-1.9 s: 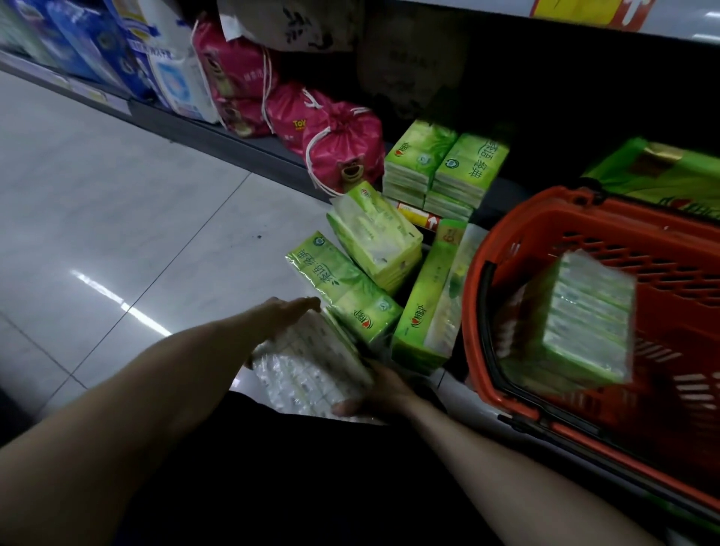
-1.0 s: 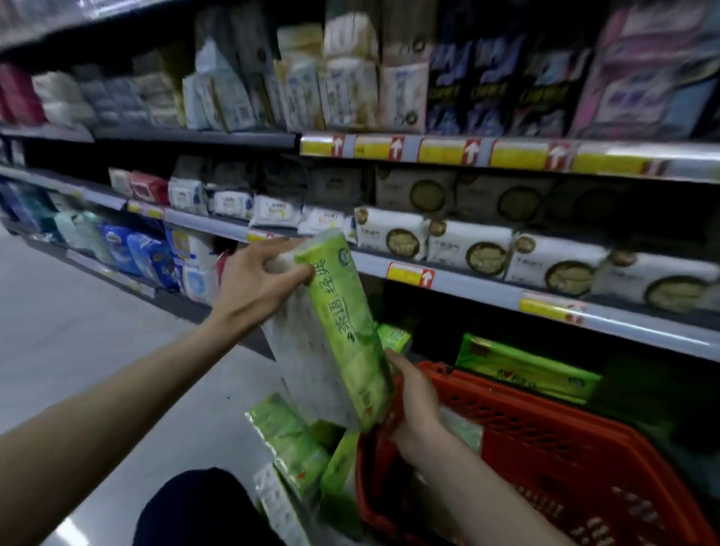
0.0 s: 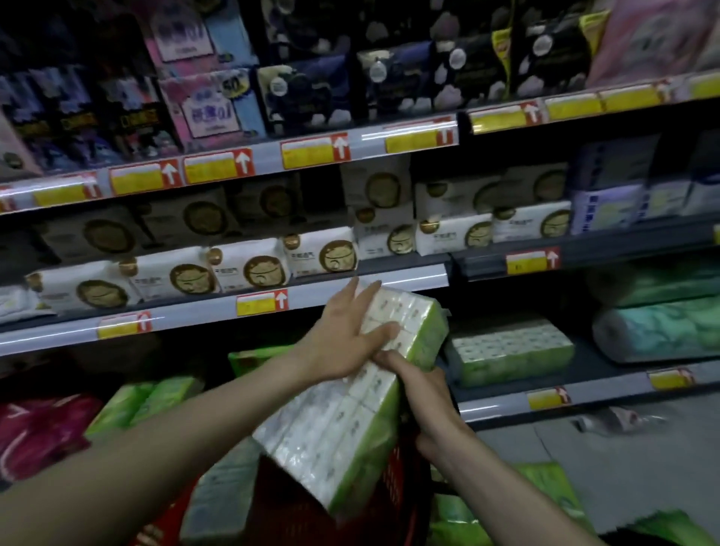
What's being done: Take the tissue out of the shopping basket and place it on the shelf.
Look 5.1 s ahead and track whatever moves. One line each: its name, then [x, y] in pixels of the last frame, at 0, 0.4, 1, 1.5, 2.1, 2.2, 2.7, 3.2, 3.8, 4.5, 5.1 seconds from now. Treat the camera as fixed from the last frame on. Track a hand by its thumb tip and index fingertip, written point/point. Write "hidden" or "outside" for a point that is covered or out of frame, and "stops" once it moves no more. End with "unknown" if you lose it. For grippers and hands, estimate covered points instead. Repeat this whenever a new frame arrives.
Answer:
green and white tissue multipack: [351, 400] [432, 383] [518, 366] [517, 344] [510, 333] [510, 331] [521, 331] stops
light green soft tissue bag: [63, 515] [63, 515] [63, 515] [63, 515] [63, 515] [63, 515] [63, 515] [63, 515] [63, 515] [63, 515] [39, 511]
left hand: [395, 324]/[377, 281] [399, 364]/[349, 342] [482, 341]/[484, 353] [476, 337]/[470, 338] [475, 325]/[457, 333] [476, 333]/[465, 341] [331, 389]/[335, 380] [151, 496]/[167, 480] [191, 521]/[194, 485] [97, 469]/[122, 452] [4, 513]/[12, 513]
right hand: [368, 357]/[388, 355] [460, 350]/[456, 378] [531, 328]/[516, 353] [532, 309]/[533, 337] [514, 334]/[509, 343] [500, 339]/[495, 348] [352, 369]/[352, 367] [202, 525]/[225, 505] [221, 515]/[234, 469] [223, 523]/[228, 478] [20, 543]/[59, 464]

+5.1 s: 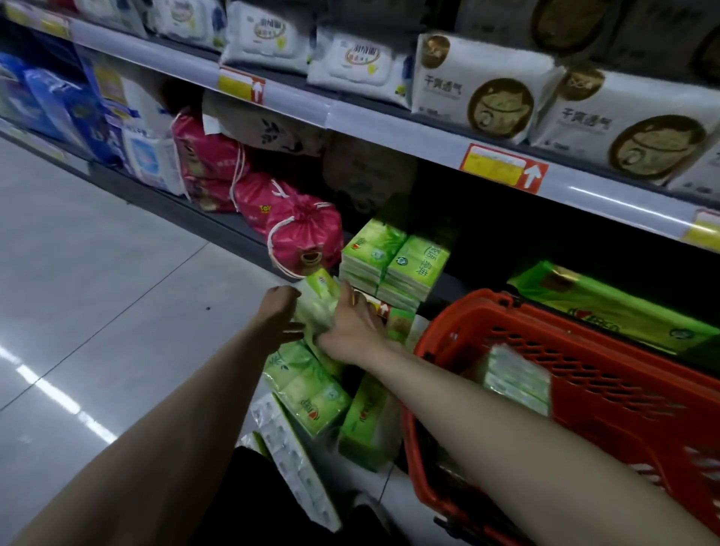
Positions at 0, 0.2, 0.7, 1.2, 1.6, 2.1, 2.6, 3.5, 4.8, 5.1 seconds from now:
light green soft tissue bag: [318, 310] [326, 307] [327, 305] [366, 277] [508, 277] outside outside outside outside outside
left hand: [297, 295]/[291, 294] [299, 286]/[297, 275] [299, 281]/[301, 281] [303, 195]/[314, 228] [453, 184]/[456, 240] outside/[666, 313] outside outside outside outside
right hand: [315, 336]/[345, 278] [307, 350]/[359, 287] [317, 338]/[359, 293] [389, 305]/[440, 228] [657, 347]/[683, 245] outside outside unknown

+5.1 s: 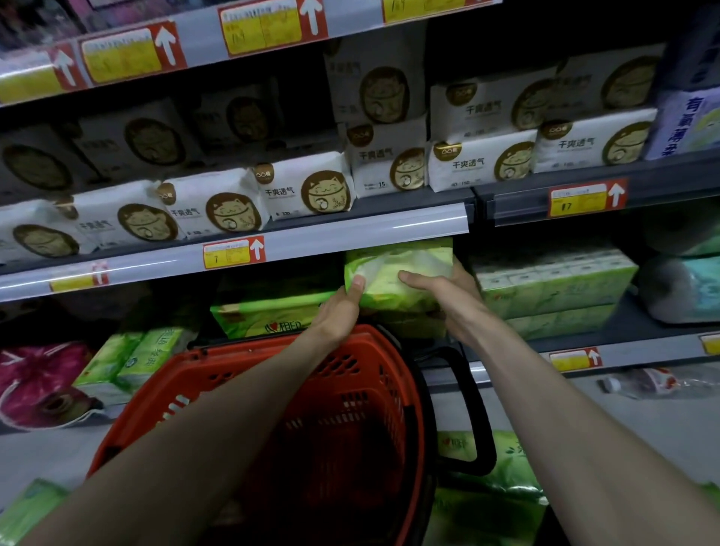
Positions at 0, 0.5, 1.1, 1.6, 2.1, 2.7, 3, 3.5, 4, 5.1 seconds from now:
light green soft tissue bag: [399, 276] [391, 289] stops
large flat green tissue pack: [489, 518] [489, 518] [489, 518] [489, 518] [489, 518] [489, 518] [489, 518] [501, 543] outside [197, 465]
left hand: [362, 268]/[354, 282] [354, 279]/[342, 296] [355, 282]/[346, 308] [355, 270]/[345, 305] [458, 361]/[463, 357] outside/[524, 524] outside/[481, 492] outside/[453, 477] outside/[498, 511] [34, 401]/[102, 401]
right hand: [397, 277]/[418, 256] [406, 273]/[431, 276] [417, 275]/[398, 296] [435, 283]/[414, 304] [477, 307]/[466, 313] [607, 373]/[631, 387] outside/[552, 455] outside/[497, 486] outside/[548, 487] [236, 498]/[299, 447]

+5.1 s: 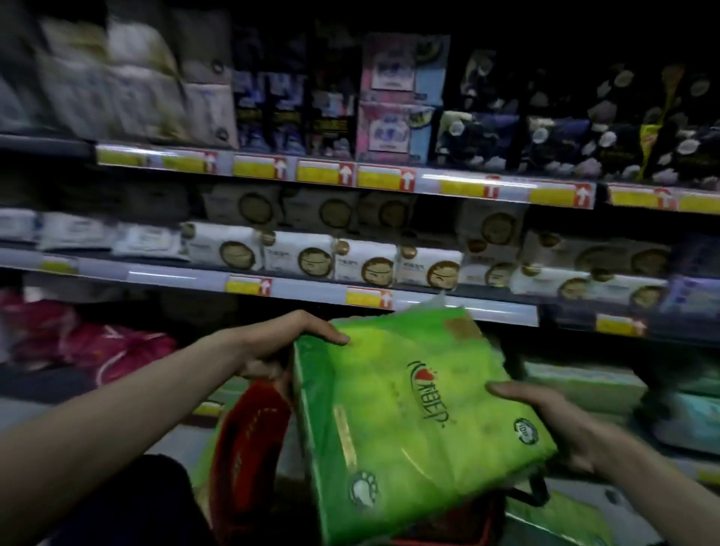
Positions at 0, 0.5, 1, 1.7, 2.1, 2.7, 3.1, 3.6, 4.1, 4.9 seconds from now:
large flat green tissue pack: [416, 417] [349, 369] [361, 351] [363, 323] [356, 327] [359, 317] [355, 310] [352, 321] stops
green and white tissue multipack: [309, 457] [309, 457] [309, 457] [309, 457] [309, 457] [309, 457] [309, 457] [309, 457] [309, 457] [341, 466]
right hand: [495, 416]/[471, 423] [400, 368]/[390, 390] [414, 354]/[406, 369] [404, 330]/[408, 333] [390, 343]/[401, 361] [396, 334]/[392, 343] [390, 334]/[386, 337] [374, 357]/[369, 361] [340, 399]/[335, 401] [331, 445]/[379, 450]

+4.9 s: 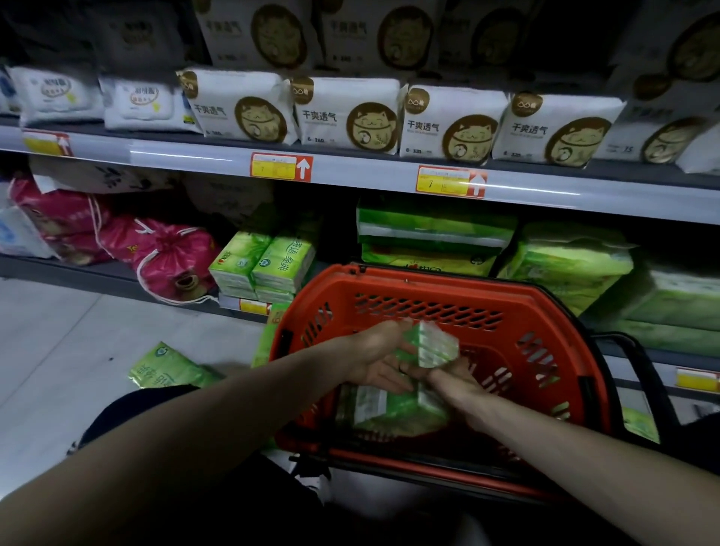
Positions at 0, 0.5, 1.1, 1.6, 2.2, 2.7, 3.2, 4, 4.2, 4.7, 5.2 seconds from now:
green and white tissue multipack: [405, 381] [422, 379] [487, 321] [488, 313] [525, 318] [578, 264] [593, 310] outside outside outside outside
left hand: [407, 322]/[412, 356] [389, 299]/[390, 320] [401, 245]/[411, 274] [421, 263]/[436, 285] [423, 243]/[442, 283] [439, 248]/[440, 280] [493, 278]/[514, 295] outside outside [704, 277]/outside [670, 259]/[639, 297]
right hand: [395, 364]/[446, 364] [445, 359]/[463, 371] [612, 304]/[569, 314] [579, 296]/[604, 270] [464, 347]/[493, 254] [655, 229]/[621, 254] [673, 297]/[628, 313] outside outside outside outside

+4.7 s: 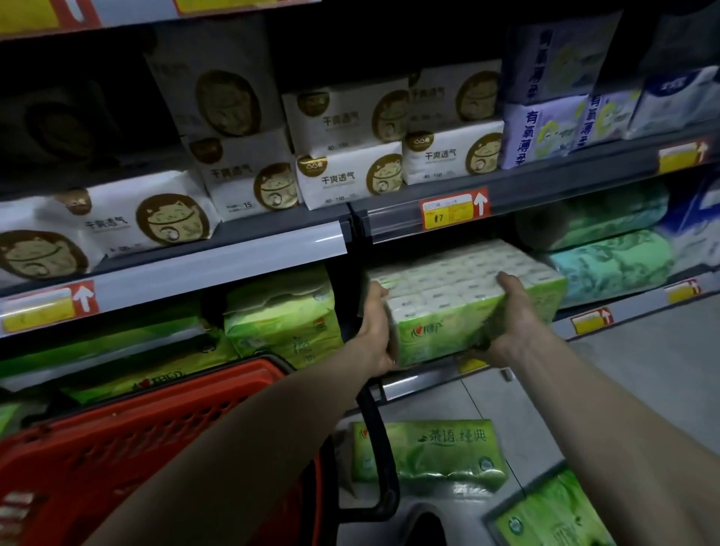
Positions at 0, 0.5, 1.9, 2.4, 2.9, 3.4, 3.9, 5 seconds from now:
green and white tissue multipack: [464, 302] [445, 293] [438, 283] [449, 291] stops
left hand: [390, 290]/[422, 314] [372, 278]/[381, 315] [376, 306]/[382, 307] [204, 267]/[244, 264] [271, 338]/[346, 320] outside outside [580, 465]/[601, 507]
right hand: [488, 270]/[470, 299] [462, 276]/[452, 297] [429, 265]/[407, 282] [271, 244]/[262, 259] [408, 370]/[388, 371] outside outside outside

